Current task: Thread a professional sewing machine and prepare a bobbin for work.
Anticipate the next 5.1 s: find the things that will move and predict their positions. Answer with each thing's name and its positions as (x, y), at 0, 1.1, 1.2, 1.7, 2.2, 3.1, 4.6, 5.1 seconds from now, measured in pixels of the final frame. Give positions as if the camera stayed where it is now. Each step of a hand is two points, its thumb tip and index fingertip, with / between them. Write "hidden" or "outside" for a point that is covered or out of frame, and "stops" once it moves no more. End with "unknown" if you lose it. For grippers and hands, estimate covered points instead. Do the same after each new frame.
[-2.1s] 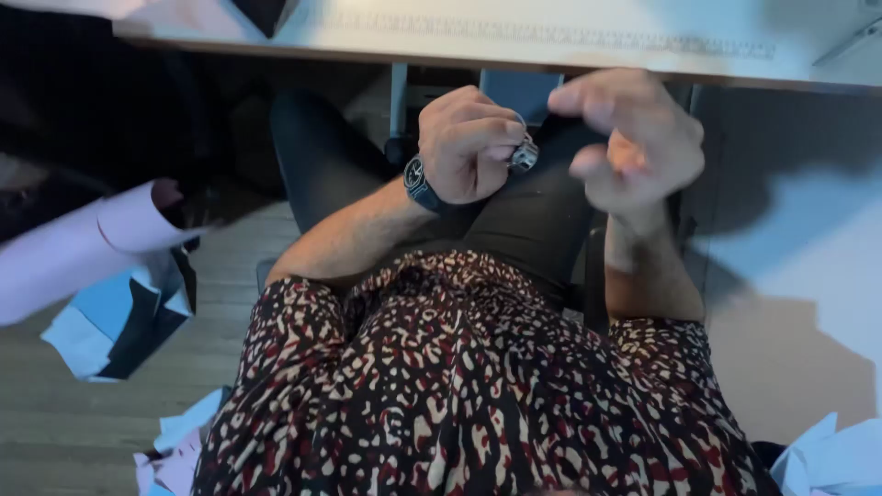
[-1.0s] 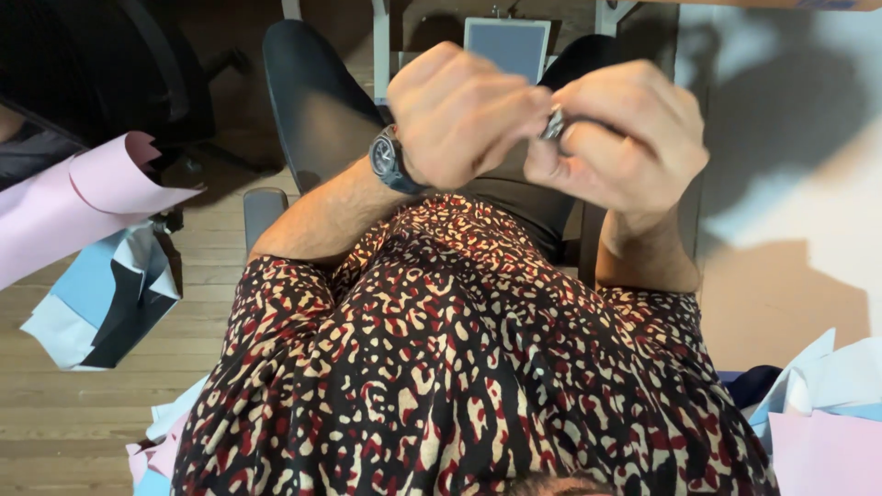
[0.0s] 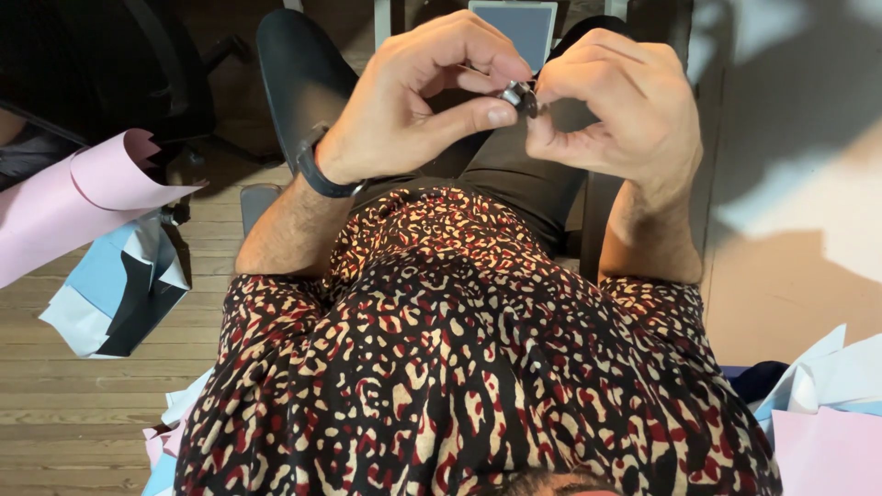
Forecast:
silver metal bobbin: (532, 101) (669, 16) (647, 26) (641, 22) (617, 37) (630, 19) (578, 42) (535, 47)
scrap of pale pink thread: hidden (586, 58) (574, 76) (573, 64) (554, 81) (571, 69) (500, 52) (505, 61)
right hand: (532, 100)/(550, 85) (678, 37)/(655, 10) (672, 40)/(638, 31) (673, 31)/(627, 36) (648, 41)/(609, 48) (658, 23)/(621, 25) (597, 40)/(586, 34) (539, 58)/(545, 38)

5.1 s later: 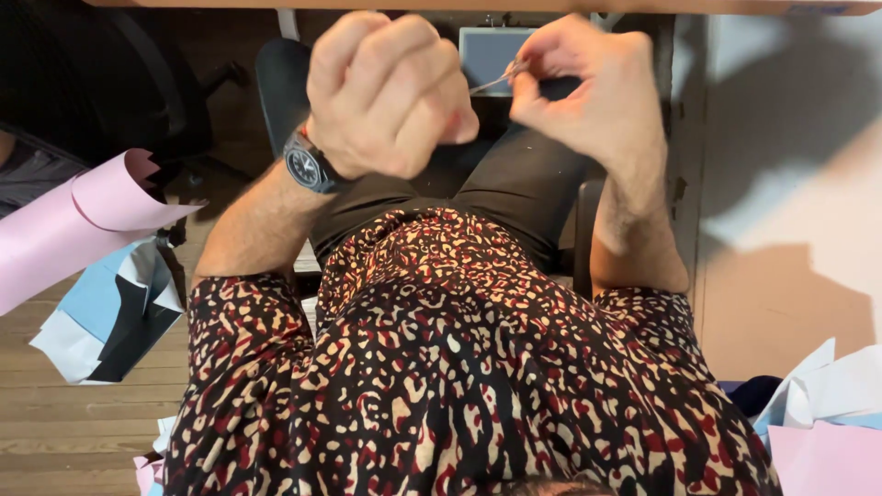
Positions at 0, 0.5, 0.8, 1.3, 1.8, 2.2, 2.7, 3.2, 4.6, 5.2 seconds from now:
silver metal bobbin: (518, 70) (543, 95) (538, 91) (526, 98) (531, 72) (509, 71) (535, 81) (536, 56) (494, 50) (478, 55)
scrap of pale pink thread: (489, 84) (464, 68) (521, 69) (515, 86) (513, 61) (500, 51) (482, 81) hidden (465, 68) (450, 81)
left hand: (434, 72)/(438, 69) (407, 52)/(394, 48) (437, 52)/(427, 30) (514, 109)/(515, 83) (484, 92)/(471, 87) (497, 83)/(488, 74) (496, 94)/(497, 43) (486, 141)/(480, 127) (440, 74)/(423, 65) (426, 92)/(403, 91)
right hand: (523, 80)/(528, 62) (553, 103)/(555, 81) (540, 102)/(560, 75) (525, 111)/(549, 75) (534, 78)/(552, 56) (513, 72)/(522, 56) (521, 97)/(541, 56) (547, 74)/(555, 38) (487, 70)/(501, 35) (483, 75)/(495, 50)

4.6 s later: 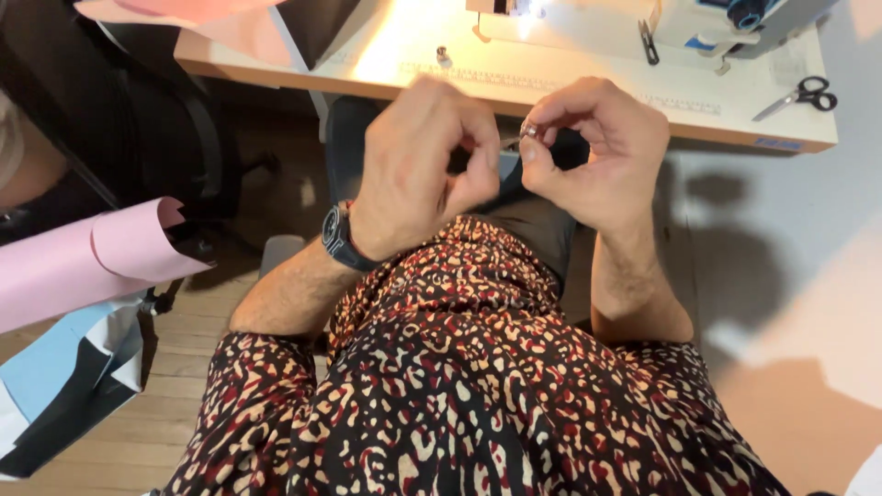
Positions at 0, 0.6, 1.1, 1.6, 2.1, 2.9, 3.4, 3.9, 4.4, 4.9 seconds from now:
silver metal bobbin: (531, 131) (520, 134) (532, 129) (535, 147) (546, 123) (565, 109) (553, 117) (576, 104) (573, 102) (540, 111)
scrap of pale pink thread: (509, 142) (498, 151) (495, 142) (525, 112) (509, 164) (533, 164) (523, 139) (514, 161) (504, 144) (515, 170)
left hand: (490, 145)/(480, 137) (481, 158)/(466, 154) (462, 140)/(451, 139) (506, 148)/(499, 140) (500, 154)/(496, 141) (509, 129)/(502, 96) (522, 145)/(522, 130) (486, 186)/(478, 152) (485, 110)/(497, 94) (513, 143)/(511, 118)
right hand: (524, 146)/(539, 120) (522, 149)/(535, 131) (533, 140)/(543, 125) (544, 160)/(556, 137) (548, 136)/(569, 111) (559, 109)/(588, 88) (545, 116)/(578, 93) (571, 105)/(604, 84) (560, 107)/(594, 94) (539, 113)/(560, 96)

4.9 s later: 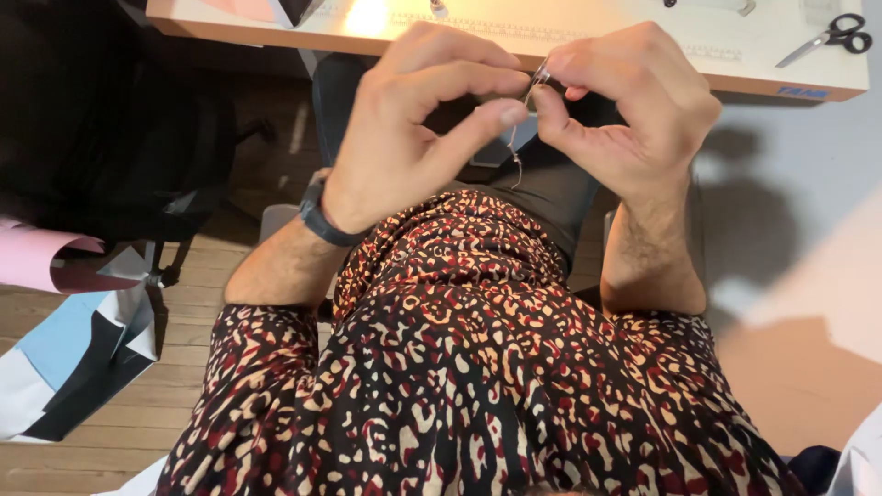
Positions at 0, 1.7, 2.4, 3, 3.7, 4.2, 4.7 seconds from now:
silver metal bobbin: (543, 76) (548, 111) (663, 76) (631, 83) hidden hidden hidden
scrap of pale pink thread: (515, 141) (507, 94) hidden hidden hidden hidden hidden
left hand: (514, 111)/(511, 82) (474, 68)/(464, 66) unknown
right hand: (542, 78)/(565, 58) (541, 105)/(564, 90) (650, 79)/(693, 57) (622, 80)/(663, 59) (586, 118)/(568, 127) (496, 200)/(502, 178) (706, 106)/(716, 86)

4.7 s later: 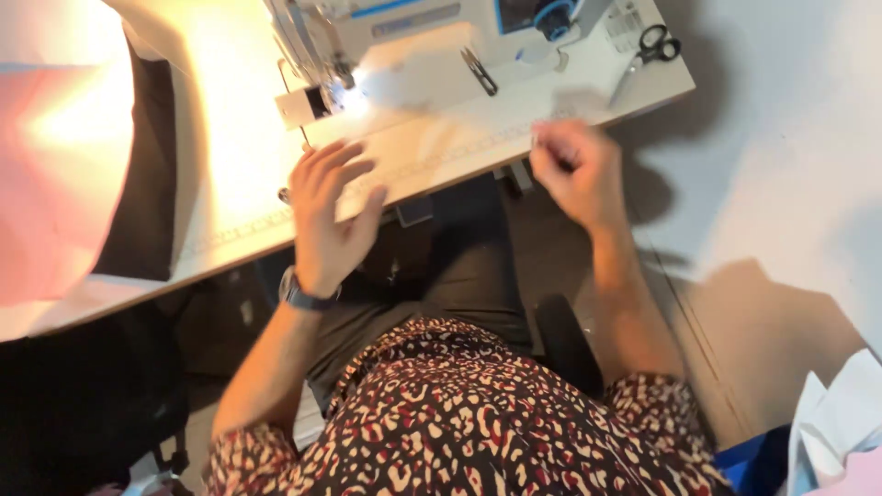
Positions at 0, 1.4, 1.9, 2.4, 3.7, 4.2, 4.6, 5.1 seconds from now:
left hand: (386, 189)/(375, 166) (301, 205)/(292, 208) (299, 205)/(296, 211) (357, 212)/(349, 213) (406, 221)/(403, 181) (447, 48)/(442, 9) (425, 24)/outside (426, 30)/(420, 0)

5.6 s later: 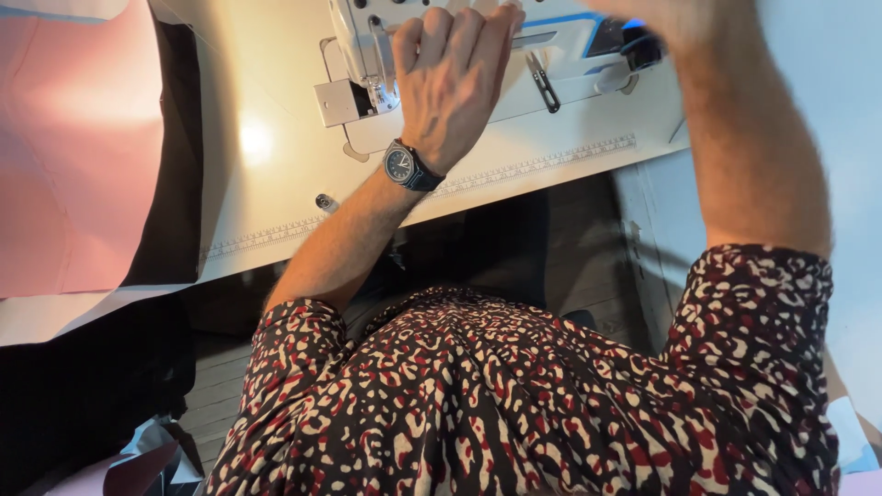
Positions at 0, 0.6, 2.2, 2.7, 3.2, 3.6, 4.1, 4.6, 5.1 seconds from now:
long white machine thread: hidden hidden hidden hidden hidden hidden (507, 42) (493, 58) (503, 61)
left hand: (498, 35)/(503, 1) (511, 35)/(516, 4) (525, 24)/outside (522, 24)/outside (513, 33)/(510, 4) (492, 29)/(480, 4) (478, 79)/(478, 35) (469, 116)/(506, 91) (473, 125)/(512, 105)

